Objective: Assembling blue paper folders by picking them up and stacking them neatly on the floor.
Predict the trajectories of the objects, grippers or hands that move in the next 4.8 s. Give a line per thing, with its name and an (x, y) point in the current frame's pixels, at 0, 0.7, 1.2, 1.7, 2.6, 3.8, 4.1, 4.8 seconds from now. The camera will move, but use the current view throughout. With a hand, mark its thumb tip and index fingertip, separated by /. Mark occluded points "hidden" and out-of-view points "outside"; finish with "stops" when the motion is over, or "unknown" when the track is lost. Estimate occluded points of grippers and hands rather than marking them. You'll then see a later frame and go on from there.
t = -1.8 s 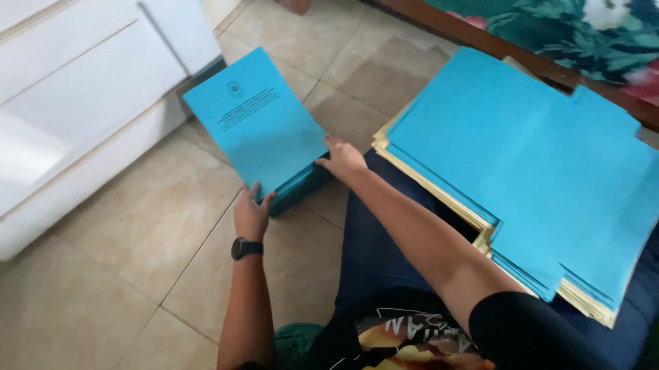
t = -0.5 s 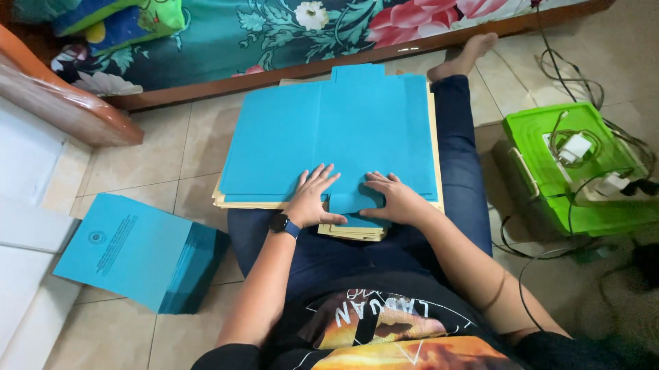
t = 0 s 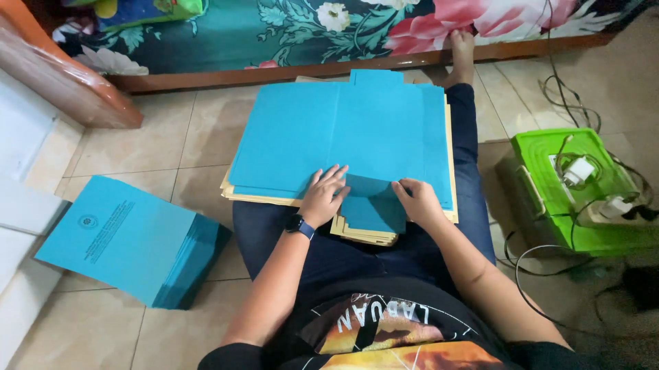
blue paper folder: (340, 140) (332, 147) (336, 143) (340, 138) (335, 139) (323, 141) (324, 139) (353, 154)
left hand: (350, 188)/(347, 185) (345, 193)/(352, 178) (346, 193)/(352, 179) (357, 201)/(354, 177) (370, 205)/(382, 187) (368, 207)/(397, 198) (367, 205)/(394, 198) (282, 157)/(270, 143)
right hand: (393, 186)/(395, 196) (381, 218)/(371, 196) (370, 218)/(361, 196) (400, 204)/(391, 202) (407, 184)/(435, 154) (398, 149)/(406, 128) (417, 183)/(412, 174) (422, 156)/(426, 148)

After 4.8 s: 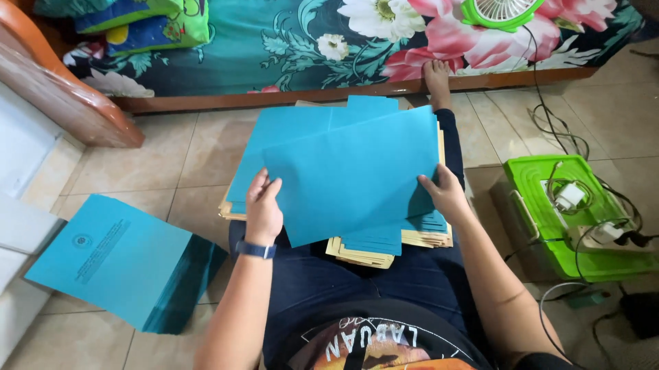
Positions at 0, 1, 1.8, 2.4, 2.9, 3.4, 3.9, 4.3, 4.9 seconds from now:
blue paper folder: (353, 175) (345, 186) (349, 201) (353, 192) (348, 195) (279, 189) (230, 243) (46, 254) (89, 283)
left hand: (282, 178)/(271, 164) (317, 185)/(311, 166) (349, 245)/(339, 215) (312, 243)/(324, 221) (311, 241)/(320, 221) (250, 277)/(253, 267) (208, 296)/(183, 284) (77, 325)/(16, 338) (148, 325)/(121, 333)
right hand: (422, 177)/(426, 169) (369, 159)/(379, 136) (402, 213)/(419, 188) (406, 212)/(421, 188) (404, 215)/(417, 190) (353, 229)/(371, 186) (320, 243)/(310, 221) (176, 227)/(171, 222) (172, 275)/(170, 255)

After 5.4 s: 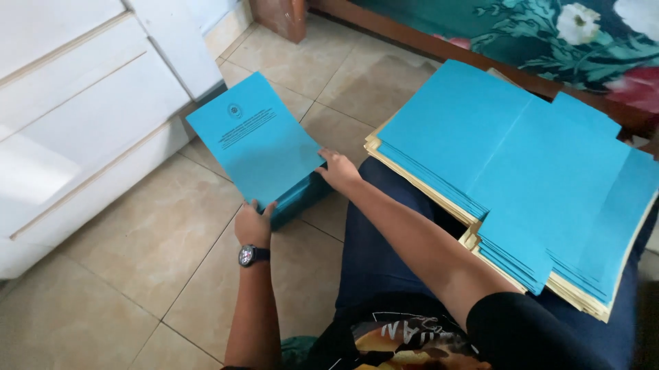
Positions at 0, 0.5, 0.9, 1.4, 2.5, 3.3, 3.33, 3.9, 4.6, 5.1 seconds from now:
blue paper folder: (257, 139) (270, 131) stops
blue paper folder: (510, 164) (510, 164) (510, 164) (528, 149) (512, 149) (518, 148) (518, 148) (520, 152) (510, 140) (486, 137)
left hand: (274, 204)/(255, 202) (406, 195)/(409, 177) (492, 237)/(507, 198) (485, 231)/(507, 197) (505, 205)/(515, 189) (504, 214)/(514, 199) (500, 214)/(512, 200) (509, 210)/(509, 207) (504, 209)/(542, 205) (521, 234)/(540, 234)
right hand: (316, 170)/(318, 152) (499, 236)/(498, 215) (513, 243)/(530, 223) (521, 246)/(535, 223) (533, 227)/(539, 211) (526, 241)/(537, 217) (526, 242)/(538, 219) (543, 232)/(533, 223) (607, 243)/(607, 227) (546, 237)/(555, 212)

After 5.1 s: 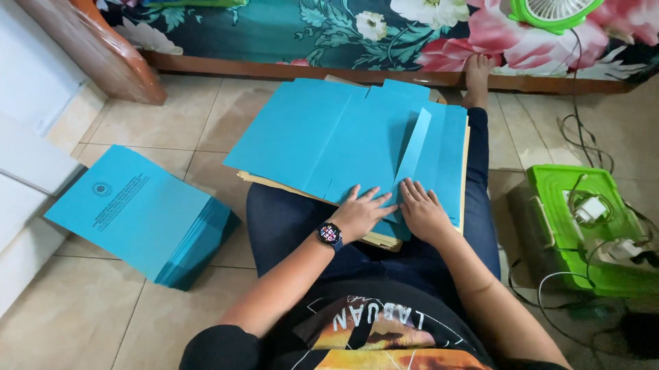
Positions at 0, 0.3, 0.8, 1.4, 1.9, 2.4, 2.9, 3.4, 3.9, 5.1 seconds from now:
blue paper folder: (332, 144) (328, 148) (334, 137) (371, 166) (367, 174) (365, 178) (370, 180) (389, 99) (247, 160) (116, 222)
left hand: (380, 213)/(395, 207) (375, 218)/(396, 213) (367, 189)/(379, 188) (310, 143)/(304, 136) (343, 170)/(334, 152) (333, 166)/(323, 149) (332, 238)/(340, 193) (317, 192)/(318, 187) (243, 232)/(238, 228) (164, 272)/(137, 280)
right hand: (402, 207)/(402, 184) (410, 142)/(422, 126) (460, 163)/(464, 145) (437, 162)/(448, 155) (405, 171)/(407, 156) (406, 149)/(416, 129) (425, 196)/(442, 176) (439, 189)/(453, 166) (327, 202)/(333, 189) (188, 229)/(198, 201)

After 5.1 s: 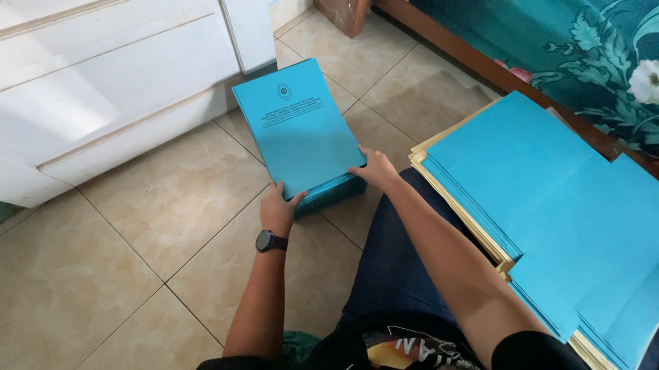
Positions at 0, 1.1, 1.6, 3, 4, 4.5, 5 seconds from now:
blue paper folder: (299, 127) (312, 121) stops
blue paper folder: (551, 211) (551, 211) (561, 196) (552, 194) (556, 183) (539, 166) (526, 157)
left hand: (307, 192)/(280, 182) (524, 245)/(537, 230) (521, 270)/(543, 241) (538, 246)/(552, 236) (536, 246)/(580, 251) (533, 253)/(578, 260) (538, 259)/(575, 267)
right hand: (344, 169)/(361, 147) (556, 301)/(593, 271) (543, 299)/(578, 266) (553, 284)/(557, 257) outside (647, 298)/(642, 280) (569, 264)/(604, 247)

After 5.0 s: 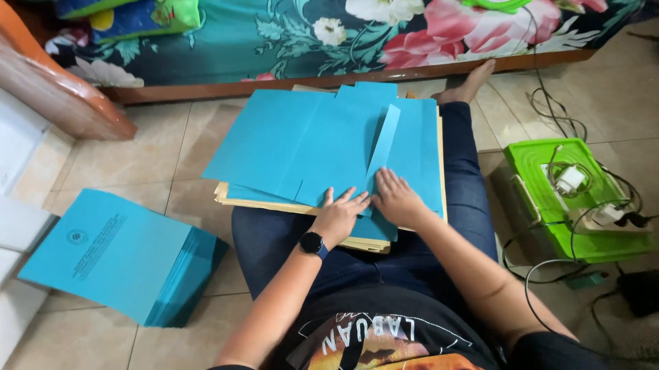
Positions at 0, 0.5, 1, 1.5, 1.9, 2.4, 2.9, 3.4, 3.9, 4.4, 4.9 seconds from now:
blue paper folder: (304, 147) (305, 145) (388, 167) (341, 179) (340, 187) (335, 183) (337, 190) (332, 181) (340, 147) (81, 233) (81, 286)
left hand: (351, 212)/(373, 198) (352, 210)/(370, 194) (323, 196)/(329, 203) (276, 163)/(264, 158) (315, 179)/(305, 162) (301, 178)/(294, 161) (335, 223)/(318, 187) (294, 233)/(295, 230) (247, 237)/(255, 233) (113, 314)/(108, 316) (134, 328)/(111, 334)
right hand: (373, 197)/(377, 171) (381, 146)/(389, 126) (435, 171)/(455, 139) (405, 170)/(412, 153) (366, 180)/(371, 163) (361, 151)/(371, 131) (387, 195)/(396, 171) (468, 170)/(460, 161) (331, 202)/(334, 168) (208, 236)/(211, 226) (172, 257)/(172, 241)

